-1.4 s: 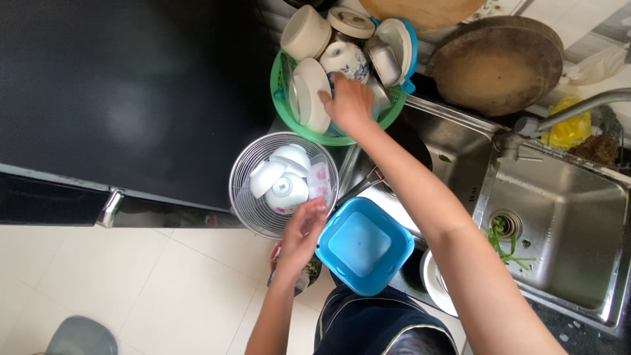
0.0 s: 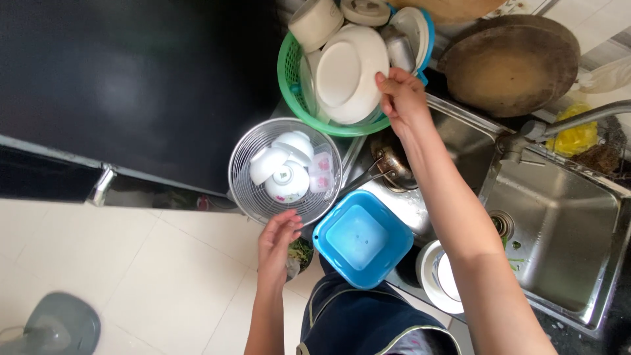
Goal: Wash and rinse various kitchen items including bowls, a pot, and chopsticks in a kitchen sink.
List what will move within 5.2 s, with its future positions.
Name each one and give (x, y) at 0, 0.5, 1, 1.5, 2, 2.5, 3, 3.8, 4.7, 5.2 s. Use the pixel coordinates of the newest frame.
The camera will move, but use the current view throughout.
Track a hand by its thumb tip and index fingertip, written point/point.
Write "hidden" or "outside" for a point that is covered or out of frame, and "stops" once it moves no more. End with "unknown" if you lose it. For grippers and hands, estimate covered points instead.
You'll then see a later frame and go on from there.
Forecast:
shallow white dish: (350, 74) (300, 163) (281, 176) (278, 172) stops
blue-and-white patterned bowl: (450, 276) (450, 276) (450, 276) (450, 276) (450, 276) (450, 276) (446, 274) (503, 212) (386, 18) (380, 22)
left hand: (292, 223)/(295, 213) (267, 210)/(260, 197) (279, 202)/(251, 186) (298, 195)/(265, 174) (295, 200)/(263, 175) (324, 215)/(311, 192) (434, 271)/(420, 260) (425, 236)/(423, 213) (343, 249)/(344, 236) (342, 245)/(345, 233)
right hand: (378, 74)/(382, 80) (337, 154)/(331, 152) (303, 168)/(305, 173) (303, 164)/(302, 165) (331, 180)/(327, 168) (469, 287)/(492, 279) (458, 292)/(470, 276) (484, 239)/(530, 212) (392, 50)/outside (382, 51)/outside

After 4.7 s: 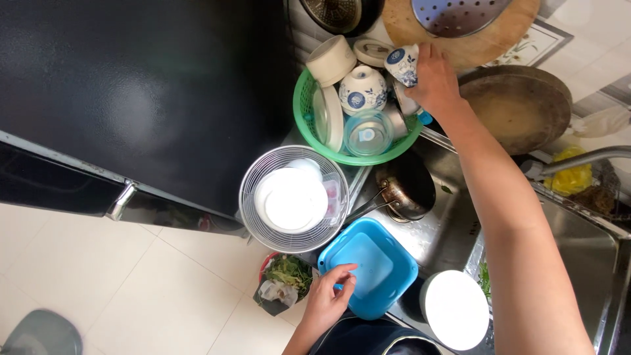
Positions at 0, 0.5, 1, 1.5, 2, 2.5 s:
blue-and-white patterned bowl: (404, 65) (397, 68) (402, 67) (407, 59) (415, 84) hidden
left hand: (355, 278)/(355, 265) (354, 274)/(356, 262) (352, 276)/(354, 265) (352, 275)/(355, 262) (368, 271)/(372, 261) (434, 310)/(435, 294)
right hand: (408, 93)/(424, 49) (398, 93)/(410, 47) (397, 81)/(412, 50) (415, 80)/(433, 50) (468, 327)/(498, 314) (457, 330)/(456, 318)

